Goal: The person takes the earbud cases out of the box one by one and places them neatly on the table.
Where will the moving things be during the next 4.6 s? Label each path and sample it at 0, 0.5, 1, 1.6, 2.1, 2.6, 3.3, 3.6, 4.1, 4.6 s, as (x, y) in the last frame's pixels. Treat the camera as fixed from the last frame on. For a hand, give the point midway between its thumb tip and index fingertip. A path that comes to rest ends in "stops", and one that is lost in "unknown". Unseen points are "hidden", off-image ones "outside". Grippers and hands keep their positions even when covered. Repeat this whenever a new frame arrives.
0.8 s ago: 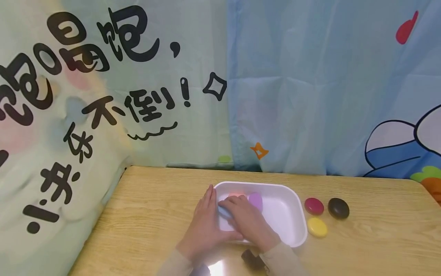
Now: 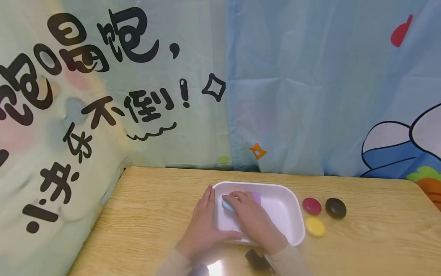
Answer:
light blue oval earbud case: (228, 205) (235, 205) (246, 205) (265, 209) (282, 215) (297, 217) (321, 224) (330, 227) (335, 230) (336, 231)
right hand: (243, 199) (250, 198) (261, 199) (277, 204) (296, 213) (308, 214) (325, 227) (334, 227) (341, 227) (342, 229)

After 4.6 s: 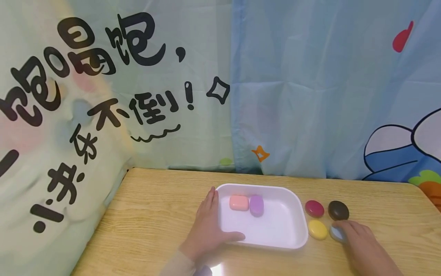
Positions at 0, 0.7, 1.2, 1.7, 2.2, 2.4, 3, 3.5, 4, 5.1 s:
right hand: (345, 232) (338, 232) (322, 213) (294, 207) (281, 204) (278, 202) (269, 198) (266, 200) (264, 203) (268, 197)

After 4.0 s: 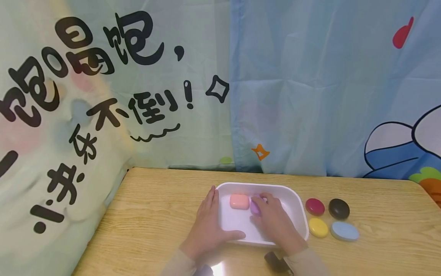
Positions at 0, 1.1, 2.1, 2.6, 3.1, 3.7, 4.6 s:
purple oval earbud case: (256, 205) (259, 207) (266, 210) (274, 213) (287, 220) (308, 228) (322, 244)
right hand: (265, 202) (268, 195) (274, 200) (281, 205) (292, 213) (308, 219) (321, 237)

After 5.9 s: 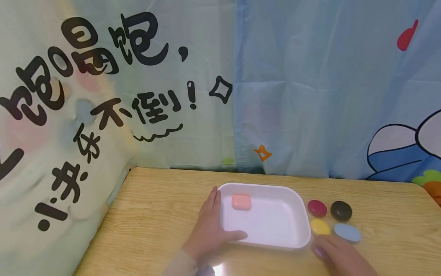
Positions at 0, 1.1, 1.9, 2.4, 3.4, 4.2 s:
right hand: (318, 247) (319, 226) (295, 215) (279, 206) (259, 199) (254, 202)

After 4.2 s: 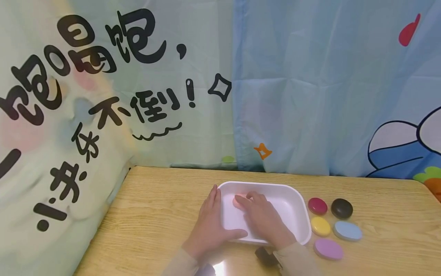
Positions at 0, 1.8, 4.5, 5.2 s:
pink rectangular earbud case: (239, 202) (249, 205) hidden (346, 246)

